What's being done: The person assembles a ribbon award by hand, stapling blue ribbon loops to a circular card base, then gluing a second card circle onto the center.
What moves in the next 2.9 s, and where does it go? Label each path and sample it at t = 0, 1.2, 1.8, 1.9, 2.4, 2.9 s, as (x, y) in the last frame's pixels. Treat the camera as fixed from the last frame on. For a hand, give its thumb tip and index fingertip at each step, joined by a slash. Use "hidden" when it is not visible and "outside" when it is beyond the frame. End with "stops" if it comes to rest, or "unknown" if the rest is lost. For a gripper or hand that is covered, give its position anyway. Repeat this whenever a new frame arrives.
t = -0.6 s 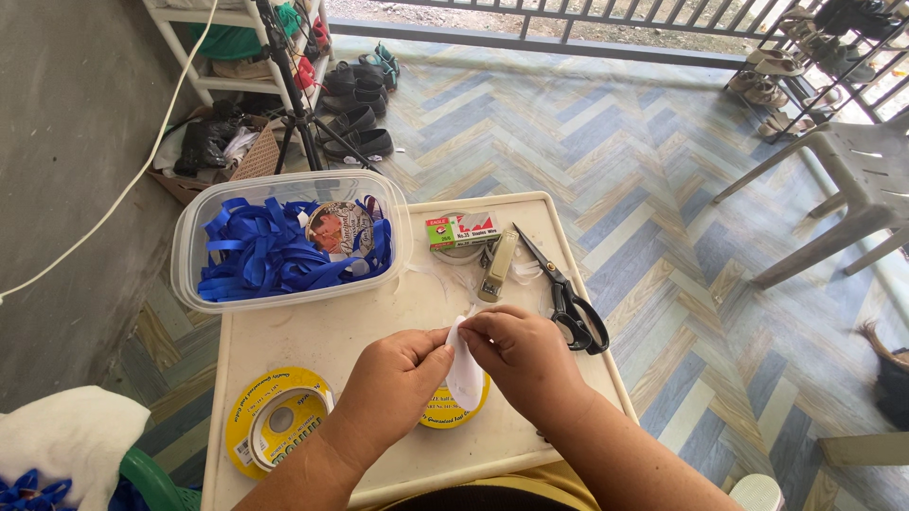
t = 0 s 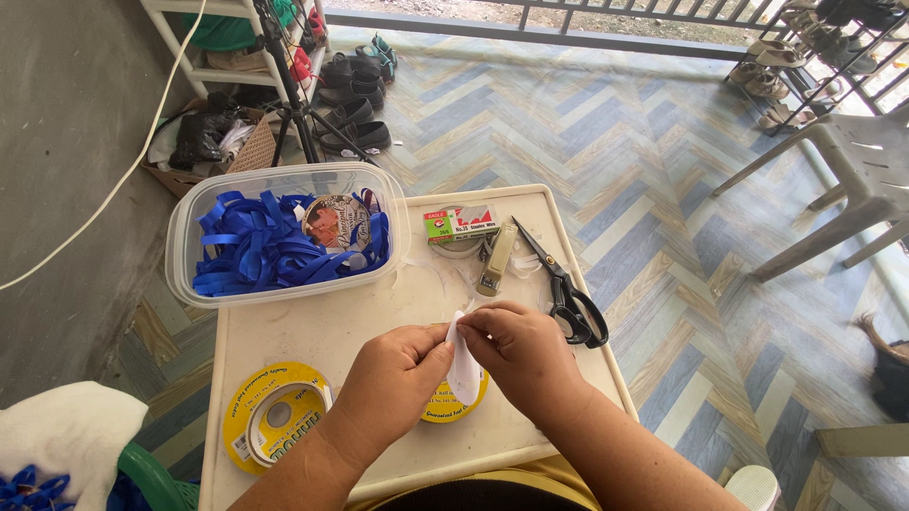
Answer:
white card circle: (462, 363) (461, 359) (458, 357) (458, 357) (452, 352) (435, 314)
small white tape backing strip: hidden hidden hidden hidden (474, 317) (506, 314)
left hand: (450, 348)/(459, 334) (450, 347)/(458, 329) (455, 348)/(462, 329) (457, 349)/(463, 330) (441, 345)/(450, 330) (392, 315)/(409, 304)
right hand: (467, 338)/(464, 322) (469, 331)/(468, 317) (473, 336)/(469, 324) (472, 337)/(468, 326) (478, 329)/(478, 321) (516, 327)/(520, 327)

